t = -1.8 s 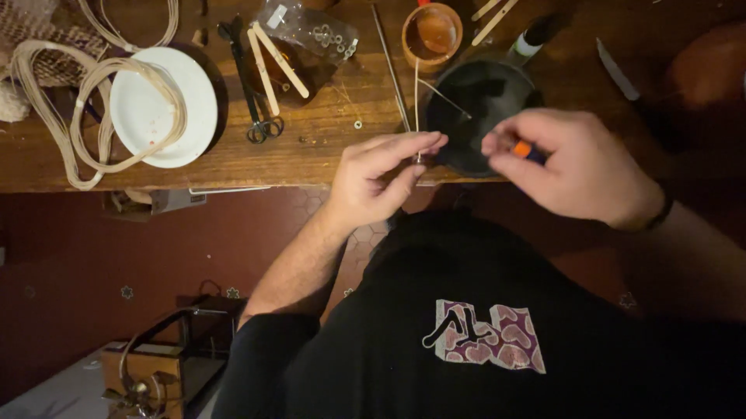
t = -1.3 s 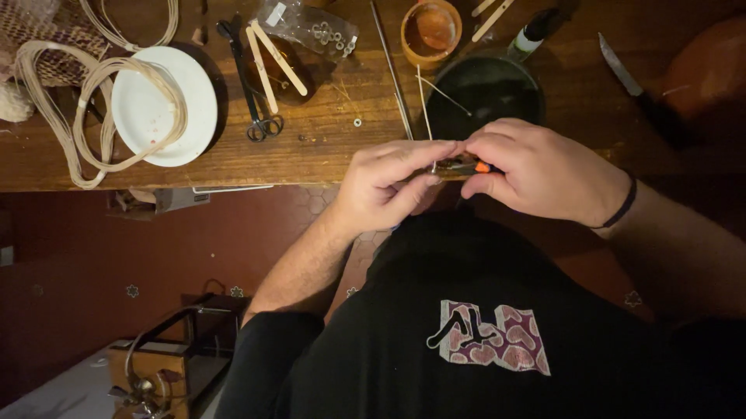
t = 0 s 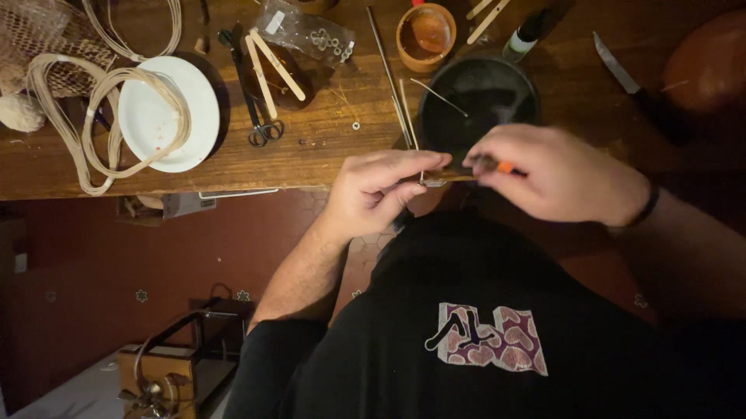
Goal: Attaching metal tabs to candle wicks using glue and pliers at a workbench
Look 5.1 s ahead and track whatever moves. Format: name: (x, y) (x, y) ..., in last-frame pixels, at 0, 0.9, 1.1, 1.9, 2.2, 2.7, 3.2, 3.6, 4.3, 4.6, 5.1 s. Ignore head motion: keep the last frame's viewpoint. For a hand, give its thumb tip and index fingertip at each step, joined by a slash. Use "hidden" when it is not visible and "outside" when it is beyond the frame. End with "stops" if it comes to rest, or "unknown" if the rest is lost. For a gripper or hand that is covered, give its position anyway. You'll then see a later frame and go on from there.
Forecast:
orange and blue pliers: (501, 166) (584, 83) (572, 84) (570, 209) (539, 218) (605, 157) (578, 136) stops
cut candle wick: (410, 126) (501, 114) (502, 111) (511, 104) stops
cut candle wick: hidden (401, 125) (401, 125) (401, 125) (401, 125) (401, 125) (375, 130) (357, 147) (329, 160) (316, 166) (296, 176)
cut candle wick: hidden hidden (407, 137) (407, 137) (407, 137) (407, 137) (382, 130) (383, 146) stops
round metal wick tab: (356, 126) (356, 126) (356, 126) (356, 126) (356, 126) (356, 126) (356, 126) (356, 126) (356, 126) (343, 141) (319, 169)
left hand: (428, 188)/(440, 163) (399, 160)/(409, 138) (375, 139)/(384, 126) (355, 128)/(366, 109) (339, 136)/(341, 123) (404, 164)/(410, 148) (403, 180)/(408, 173) (397, 187)/(405, 187) (343, 183)/(348, 166) (317, 168)/(321, 168) (326, 174)/(321, 166)
right hand: (481, 180)/(469, 164) (540, 89)/(551, 80) (537, 88)/(547, 79) (535, 187)/(537, 187) (509, 202)/(511, 202) (578, 156)/(586, 137) (561, 145)/(575, 114) (565, 145)/(574, 114) (409, 158)/(397, 146) (365, 137)/(368, 133) (330, 162)/(325, 158)

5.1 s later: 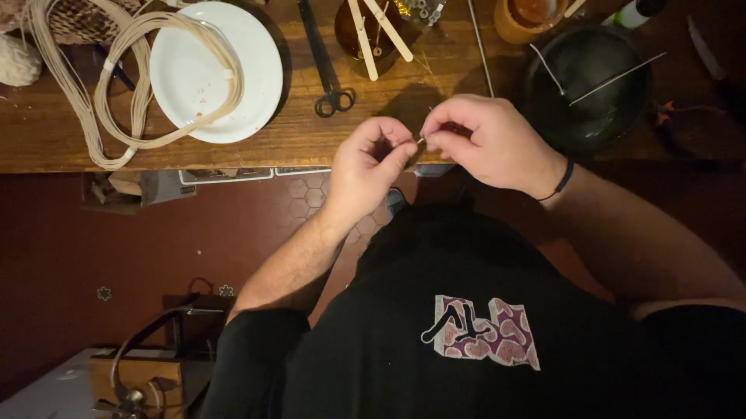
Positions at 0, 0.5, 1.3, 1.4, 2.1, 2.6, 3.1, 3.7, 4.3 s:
orange and blue pliers: (667, 114) (667, 114) (667, 114) (667, 114) (667, 114) hidden hidden (681, 128) (683, 147)
cut candle wick: (418, 142) (440, 148) (625, 123) (655, 120) (700, 94) (698, 143) (723, 136) (680, 83) (711, 87)
round metal wick tab: (423, 139) (441, 146) hidden hidden hidden (676, 176) (709, 175) (648, 145) (673, 152)
left hand: (416, 147)/(412, 137) (436, 149)/(430, 142) (582, 180)/(589, 152) (603, 191)/(617, 160) (637, 153)/(636, 143) (677, 190)/(680, 173) (717, 184)/(738, 158) (652, 146)/(666, 124) (677, 156)/(690, 132)
right hand: (429, 132)/(427, 127) (445, 147)/(444, 141) (616, 103)/(620, 102) (647, 93)/(643, 97) (694, 128)/(694, 91) (659, 124)/(647, 126) (668, 128)/(657, 132) (695, 150)/(685, 120) (687, 155)/(662, 142)

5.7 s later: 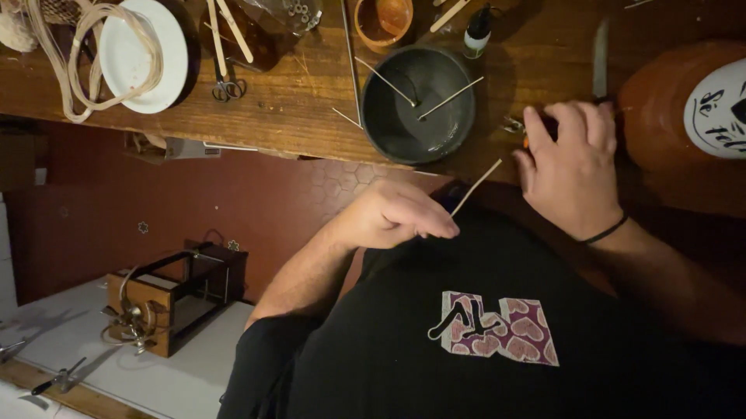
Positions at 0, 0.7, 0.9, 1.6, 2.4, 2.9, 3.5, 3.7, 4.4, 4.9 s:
cut candle wick: (474, 190) (427, 174) (439, 102) (442, 83) (444, 61) stops
cut candle wick: (347, 119) (347, 119) (347, 119) (360, 132) (285, 126) (277, 103) (279, 101) (279, 98) (293, 100) (321, 109)
round metal wick tab: hidden hidden hidden hidden (318, 25) (300, 79) (292, 85) (290, 81) hidden hidden
left hand: (434, 223)/(449, 234) (384, 210)/(396, 193) (349, 154)/(353, 126) (325, 129)/(328, 122) (256, 134)/(255, 134) (252, 122)/(247, 126) (258, 122)/(255, 124) (259, 122)/(256, 124) (268, 124)/(285, 101) (290, 144)/(304, 142)
right hand: (520, 156)/(528, 113) (454, 155)/(456, 159) (480, 78)/(475, 76) (401, 61)/(405, 47) (324, 17)/(332, 28) (303, 81)/(302, 77) (293, 88)/(293, 85) (293, 86)/(290, 80) (319, 84)/(316, 83) (346, 89)/(341, 88)

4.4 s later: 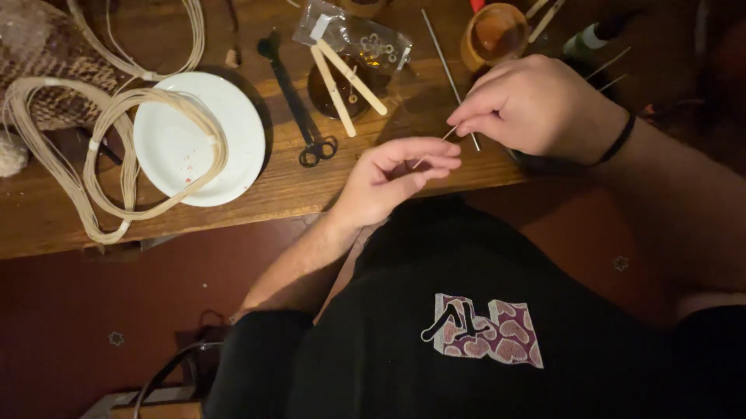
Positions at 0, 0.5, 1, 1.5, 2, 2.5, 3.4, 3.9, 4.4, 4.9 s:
orange and blue pliers: hidden hidden (677, 114) (693, 108) (669, 117) (634, 129) (653, 89) hidden hidden hidden
cut candle wick: (437, 144) (502, 145) (569, 81) (638, 62) (669, 64) (668, 60) (542, 113) (466, 131) (460, 47) (508, 46)
round metal wick tab: hidden hidden (548, 139) (625, 126) (653, 129) (647, 128) hidden hidden hidden hidden
small glue bottle: (589, 38) (589, 38) (589, 38) (589, 38) (589, 38) (589, 38) (589, 38) (589, 38) (561, 73) (524, 122)
left hand: (429, 176)/(447, 147) (484, 190)/(498, 184) (554, 147)/(569, 122) (631, 125)/(640, 99) (656, 131)/(668, 99) (650, 130)/(660, 103) (538, 176)/(540, 166) (463, 187)/(474, 170) (522, 166)/(500, 68) (555, 158)/(539, 62)
right hand: (463, 121)/(453, 121) (524, 117)/(512, 118) (661, 80)/(684, 70) (696, 128)/(697, 101) (652, 136)/(641, 110) (618, 148)/(626, 129) (632, 105)/(663, 74) (632, 44)/(652, 4) (599, 62)/(597, 58) (638, 53)/(640, 45)

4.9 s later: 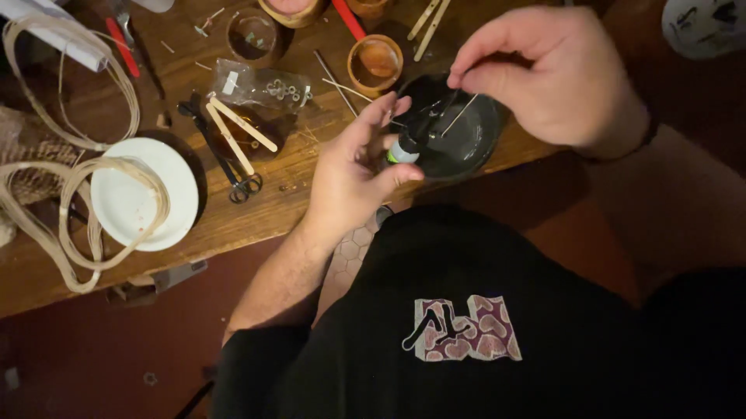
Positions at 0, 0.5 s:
cut candle wick: (349, 91) (373, 89)
small glue bottle: (407, 145) (445, 128)
left hand: (422, 177)/(390, 96) (470, 155)/(410, 69)
right hand: (457, 79)/(452, 74) (453, 173)/(450, 116)

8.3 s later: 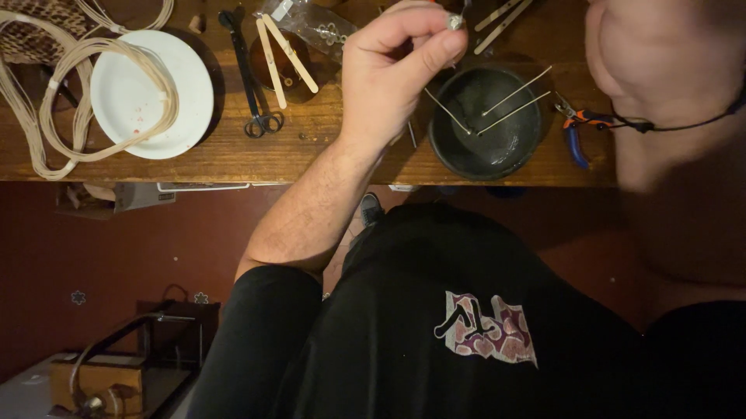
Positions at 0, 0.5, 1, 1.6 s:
cut candle wick: (453, 58) (465, 83) (464, 90) (458, 90)
round metal wick tab: (455, 22) (463, 33) (470, 39) (465, 50)
left hand: (461, 40)/(452, 25) (465, 50)/(464, 32) (470, 53)/(471, 42) (468, 67)/(468, 52)

